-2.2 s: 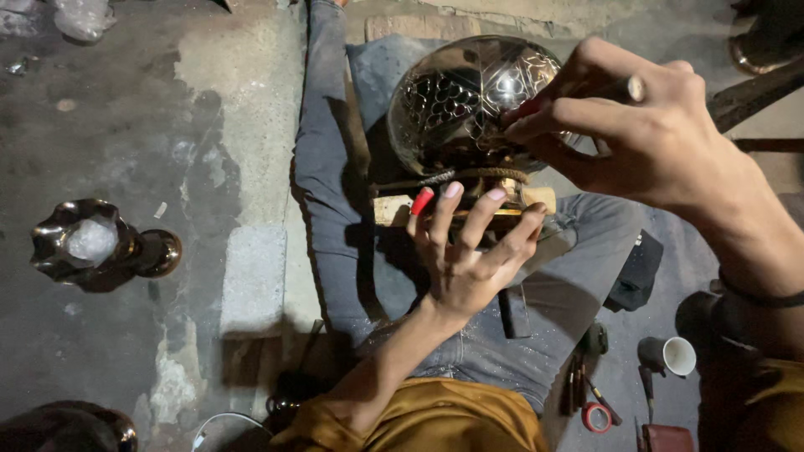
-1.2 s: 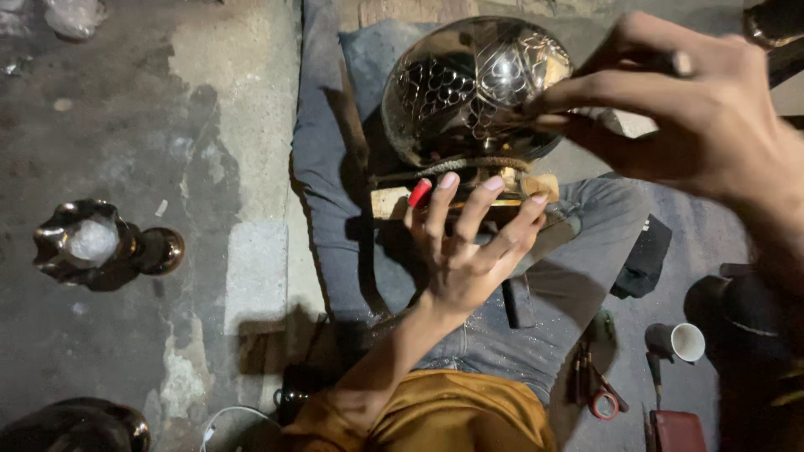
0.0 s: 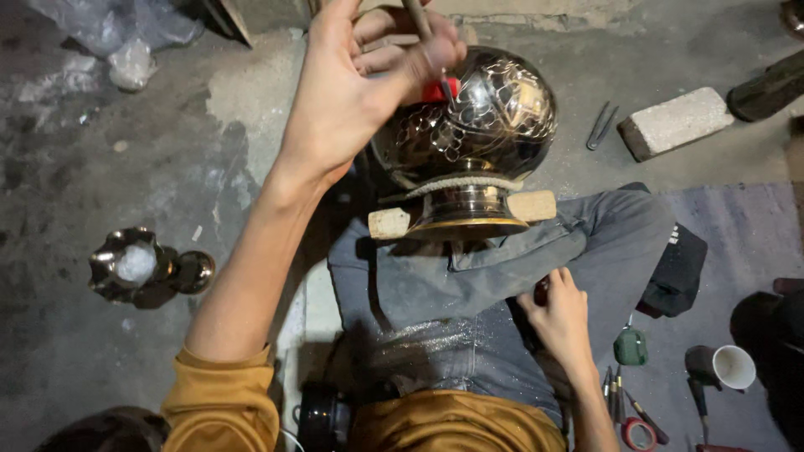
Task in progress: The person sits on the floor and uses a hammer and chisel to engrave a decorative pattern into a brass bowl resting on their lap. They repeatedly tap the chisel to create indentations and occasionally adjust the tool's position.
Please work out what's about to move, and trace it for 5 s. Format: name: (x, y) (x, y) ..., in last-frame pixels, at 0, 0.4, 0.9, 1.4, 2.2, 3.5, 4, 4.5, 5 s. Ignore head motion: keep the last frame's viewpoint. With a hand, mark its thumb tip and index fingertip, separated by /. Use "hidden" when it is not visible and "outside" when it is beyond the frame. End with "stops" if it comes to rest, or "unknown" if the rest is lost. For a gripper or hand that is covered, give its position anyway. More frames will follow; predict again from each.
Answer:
metal engraving chisel: (431, 50) (530, 54) (575, 111) (564, 102) (445, 71) (541, 96) (553, 128) (584, 111) (547, 82)
flat wooden mallet stick: (528, 320) (620, 266) (729, 209) (723, 90) (769, 44) (743, 119) (647, 158) (719, 164) (645, 85)
left hand: (444, 55)/(428, 0) (518, 104)/(544, 44) (536, 121)/(586, 95) (508, 102)/(593, 70) (470, 96)/(461, 75) (514, 125)/(553, 77) (502, 121)/(570, 111) (516, 117)/(579, 95) (512, 107)/(550, 71)
right hand: (523, 291)/(541, 269) (609, 263)/(607, 260) (688, 215)/(746, 165) (704, 153)/(726, 84) (670, 112)/(718, 62) (682, 139)/(719, 65) (646, 170)/(680, 112) (677, 171)/(717, 120) (675, 141)/(687, 73)

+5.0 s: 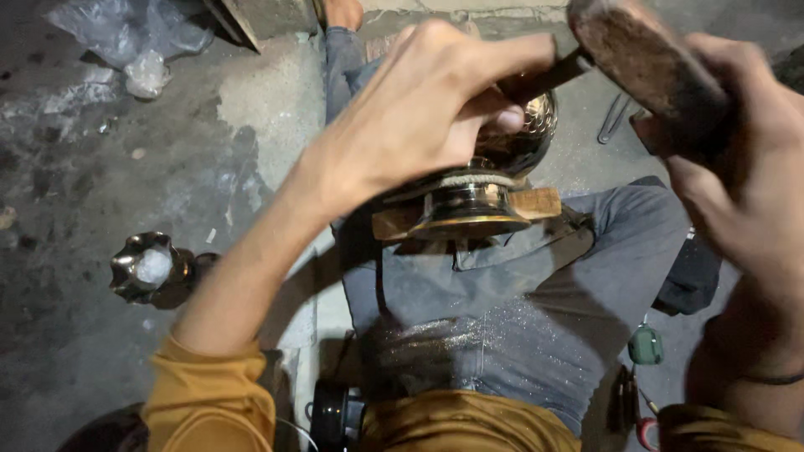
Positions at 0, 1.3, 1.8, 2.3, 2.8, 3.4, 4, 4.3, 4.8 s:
metal engraving chisel: (548, 77) (557, 85) (572, 88) (579, 95) (532, 60) (557, 75) (580, 109) (470, 66) (509, 86)
flat wooden mallet stick: (656, 75) (698, 40) (730, 96) (706, 79) outside (761, 18) (753, 104) (694, 223) (730, 103)
left hand: (513, 103)/(551, 65) (524, 120)/(550, 71) (529, 108)/(581, 74) (522, 111)/(584, 76) (522, 101)/(524, 60) (523, 110)/(560, 66) (510, 113)/(591, 83) (488, 89)/(499, 61) (468, 117)/(506, 73)
right hand: (686, 133)/(696, 62) (687, 102)/(707, 15) (670, 142)/(699, 68) (685, 115)/(731, 40) (718, 75)/outside (681, 58)/outside (685, 143)/(692, 110) (626, 224)/(652, 212) (675, 150)/(696, 151)

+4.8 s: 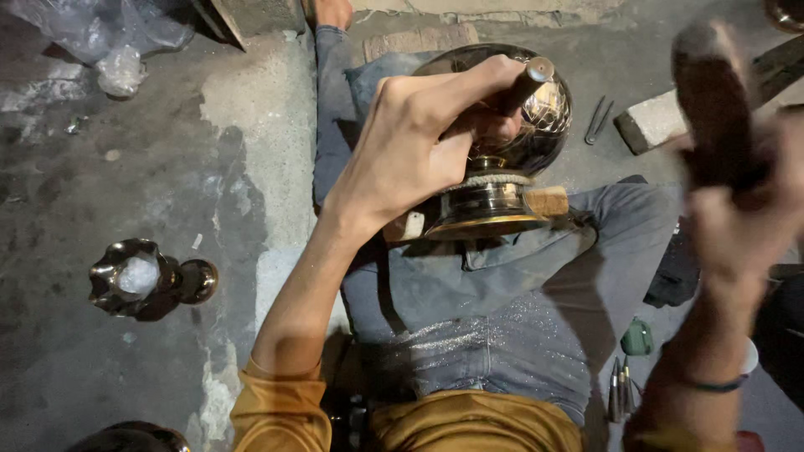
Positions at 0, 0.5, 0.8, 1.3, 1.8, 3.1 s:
metal engraving chisel: (523, 88) (509, 102) (482, 108) hidden hidden (495, 108)
flat wooden mallet stick: (716, 107) (611, 36) (563, 62) (490, 100) (455, 79) (743, 47)
left hand: (479, 118)/(521, 75) (493, 115)/(519, 88) (465, 119)/(490, 101) (456, 157)/(455, 149) (471, 131)/(480, 122) (449, 137)/(493, 93)
right hand: (665, 151)/(684, 152) (549, 86)/(551, 59) (543, 86)/(533, 51) (563, 86)/(533, 35) (607, 64)/outside (658, 86)/(664, 35)

